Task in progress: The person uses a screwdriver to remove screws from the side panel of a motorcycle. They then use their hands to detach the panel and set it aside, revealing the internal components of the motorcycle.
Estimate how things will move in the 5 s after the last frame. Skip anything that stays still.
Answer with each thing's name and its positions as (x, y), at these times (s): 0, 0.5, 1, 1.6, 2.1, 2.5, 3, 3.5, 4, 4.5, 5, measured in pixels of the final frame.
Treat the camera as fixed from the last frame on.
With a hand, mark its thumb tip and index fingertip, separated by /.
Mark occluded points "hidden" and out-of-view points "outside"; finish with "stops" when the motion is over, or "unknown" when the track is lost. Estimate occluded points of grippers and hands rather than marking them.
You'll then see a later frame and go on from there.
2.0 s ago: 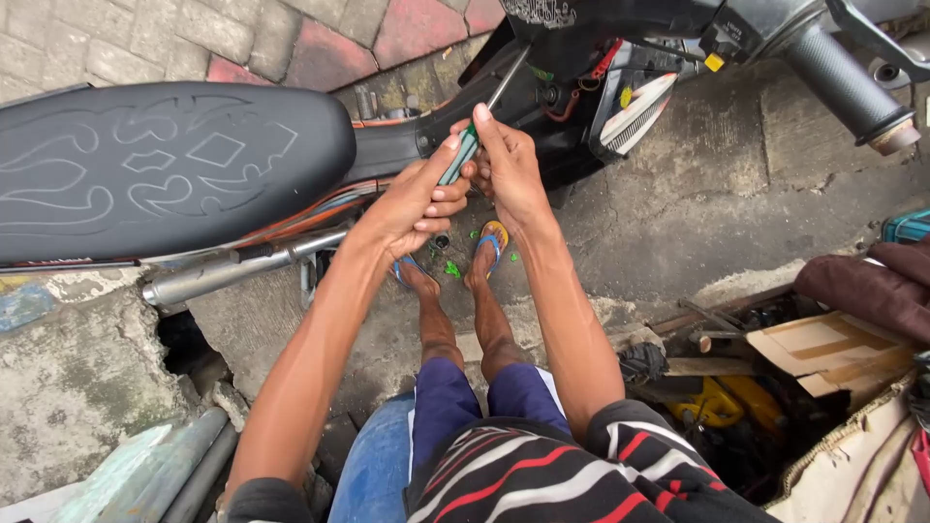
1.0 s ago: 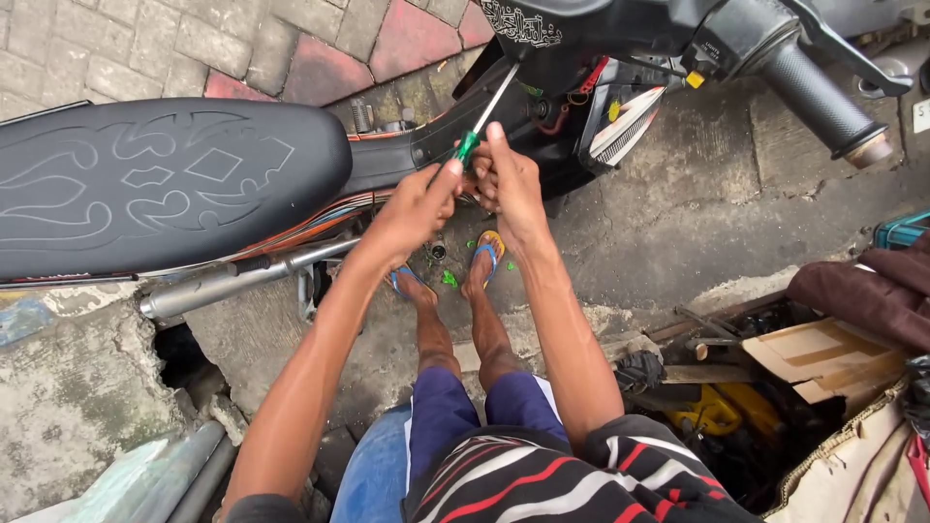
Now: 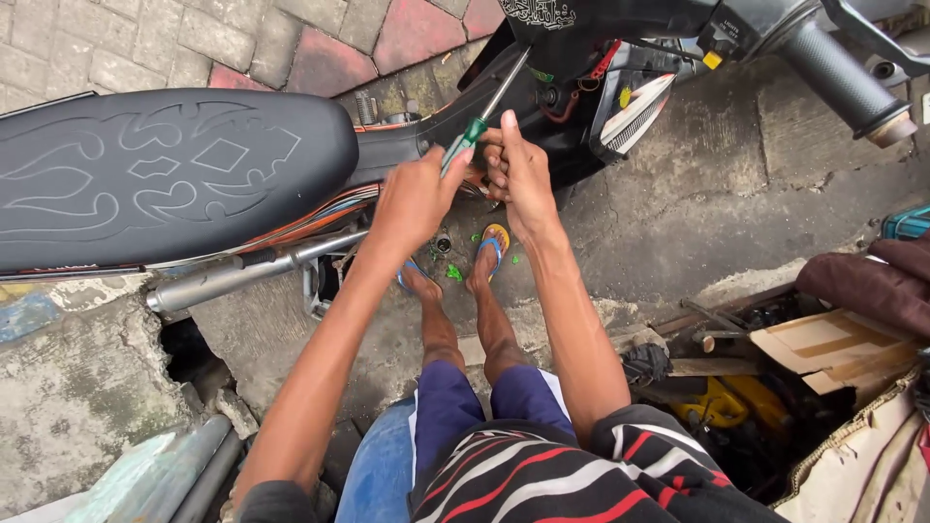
left hand: (466, 158)/(446, 166) (448, 134)/(478, 177) (471, 123)/(486, 159) (483, 153)/(451, 150) (466, 140)/(484, 173) (470, 146)/(439, 132) (460, 139)/(489, 184) (453, 153)/(431, 144) (471, 137)/(498, 170) (473, 165)/(448, 161) (470, 131)/(480, 165)
right hand: (507, 113)/(475, 137) (476, 122)/(471, 157) (488, 117)/(482, 152) (495, 114)/(482, 139) (491, 114)/(473, 125) (506, 123)/(479, 136) (483, 109)/(465, 136) (482, 116)/(470, 142) (487, 114)/(486, 152) (473, 111)/(459, 140) (489, 98)/(472, 139)

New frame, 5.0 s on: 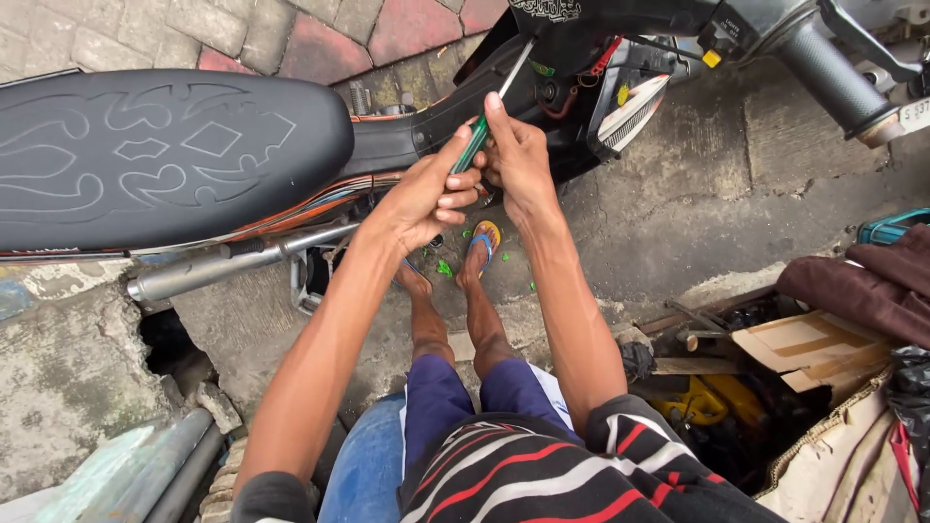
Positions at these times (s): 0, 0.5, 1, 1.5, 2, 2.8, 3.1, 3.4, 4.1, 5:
green-handled screwdriver: (488, 115) (475, 107) (487, 109) (474, 102) (482, 110) (492, 112) (488, 116) (476, 119) (480, 101) (475, 106)
left hand: (471, 127)/(479, 162) (465, 149)/(435, 137) (469, 99)/(486, 138) (472, 103)/(452, 152) (497, 121)/(459, 134) (486, 116)/(489, 155) (485, 127)/(478, 163) (464, 124)/(446, 144) (491, 124)/(452, 115) (481, 118)/(445, 131)
right hand: (491, 95)/(472, 136) (539, 124)/(500, 141) (563, 138)/(533, 145) (569, 183)/(545, 189) (536, 127)/(508, 136) (490, 106)/(482, 129) (509, 111)/(488, 125) (515, 118)/(488, 130) (498, 89)/(475, 104) (535, 121)/(512, 128)

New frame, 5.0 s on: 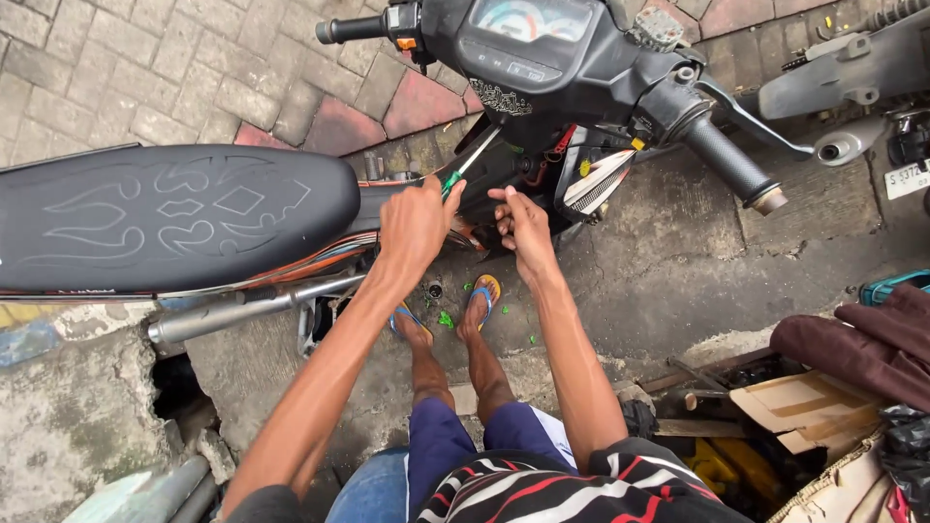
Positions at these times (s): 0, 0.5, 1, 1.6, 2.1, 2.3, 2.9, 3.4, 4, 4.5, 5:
left hand: (460, 186)/(432, 196) (471, 192)/(438, 208) (471, 188)/(445, 209) (461, 187)/(432, 196) (469, 197)/(442, 210) (464, 187)/(441, 202) (464, 181)/(431, 193) (475, 188)/(437, 196) (469, 195)/(442, 211) (470, 186)/(456, 213) (459, 175)/(441, 214)
right hand: (508, 188)/(490, 193) (493, 170)/(471, 179) (517, 214)/(497, 222) (527, 219)/(512, 223) (507, 193)/(484, 197) (503, 219)/(486, 224) (516, 232)/(501, 234) (471, 184)/(469, 218) (472, 197)/(471, 223) (486, 229)/(485, 248) (482, 229)/(484, 246)

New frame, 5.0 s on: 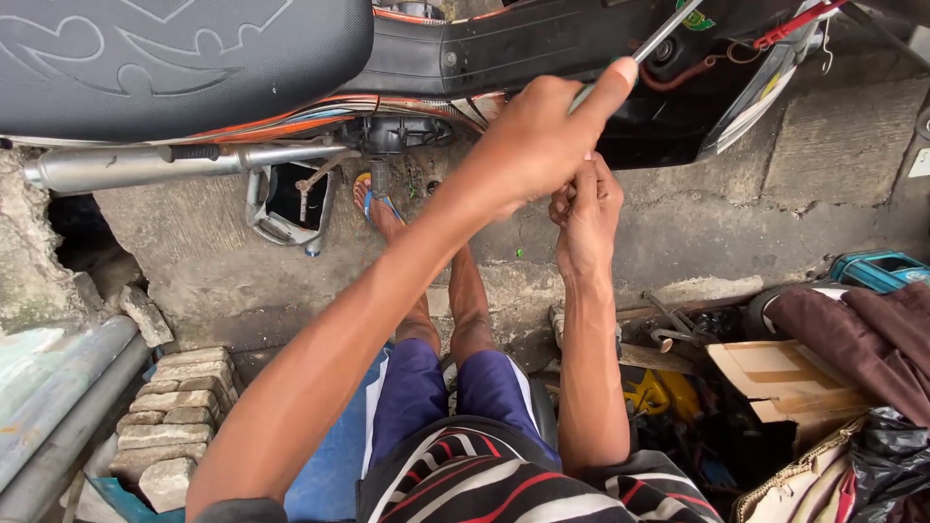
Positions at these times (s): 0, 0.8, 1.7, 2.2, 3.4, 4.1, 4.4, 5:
green-handled screwdriver: (628, 68) (620, 69) (614, 56) (628, 52) (590, 93) (353, 254) (299, 266) (325, 265)
left hand: (629, 65)/(561, 133) (625, 91)/(567, 122) (623, 77)/(562, 94) (631, 73)/(576, 106) (600, 117)/(535, 143) (356, 259)/(336, 277) (301, 272)/(283, 287) (325, 270)/(311, 286)
right hand: (577, 155)/(574, 184) (659, 152)/(626, 151) (685, 108)/(606, 106) (649, 101)/(598, 143) (664, 133)/(612, 133) (445, 213)/(447, 209) (408, 251)/(418, 243) (406, 236)/(424, 208)

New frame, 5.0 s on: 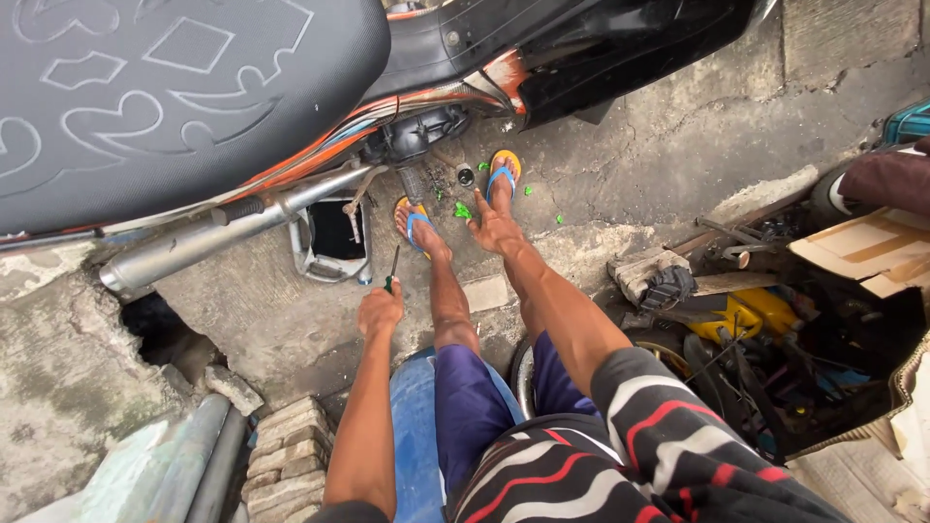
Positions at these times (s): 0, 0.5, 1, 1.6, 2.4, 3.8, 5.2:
green-handled screwdriver: (391, 278) (373, 282) (397, 259) (405, 275) (389, 266) (391, 258) (400, 254)
left hand: (394, 281)/(383, 302) (377, 285)/(369, 305) (401, 259)/(391, 279) (409, 278)/(397, 299) (393, 267)/(378, 289) (397, 260)/(383, 283) (405, 258)/(393, 278)
right hand: (465, 217)/(472, 185) (469, 238)/(477, 196) (474, 244)/(481, 213) (482, 221)/(486, 205) (471, 194)/(472, 187) (469, 168)/(473, 168) (471, 183)/(471, 182)

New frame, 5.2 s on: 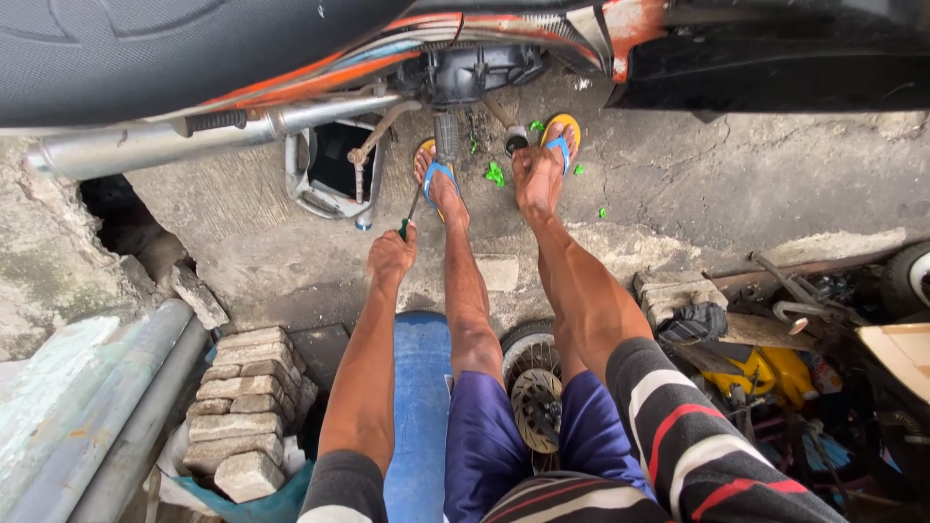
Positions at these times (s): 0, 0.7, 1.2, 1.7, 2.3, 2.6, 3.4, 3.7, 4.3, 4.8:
green-handled screwdriver: (405, 219) (408, 226) (424, 247) (448, 249) (478, 243) (488, 236) (473, 238) (468, 240) (474, 233) (468, 240)
small dark screw: hidden hidden hidden hidden (750, 201) (877, 189) outside outside outside hidden
left hand: (411, 228)/(391, 245) (415, 231)/(397, 252) (431, 253)/(416, 273) (457, 257)/(436, 275) (488, 252)/(458, 270) (501, 241)/(471, 256) (485, 247)/(457, 264) (478, 247)/(453, 264) (488, 239)/(458, 262) (481, 246)/(451, 263)
right hand: (517, 152)/(517, 151) (519, 166)/(518, 165) (544, 181)/(543, 177) (595, 202)/(594, 194) (750, 202)/(772, 175) (871, 200)/(875, 182) outside outside outside unknown

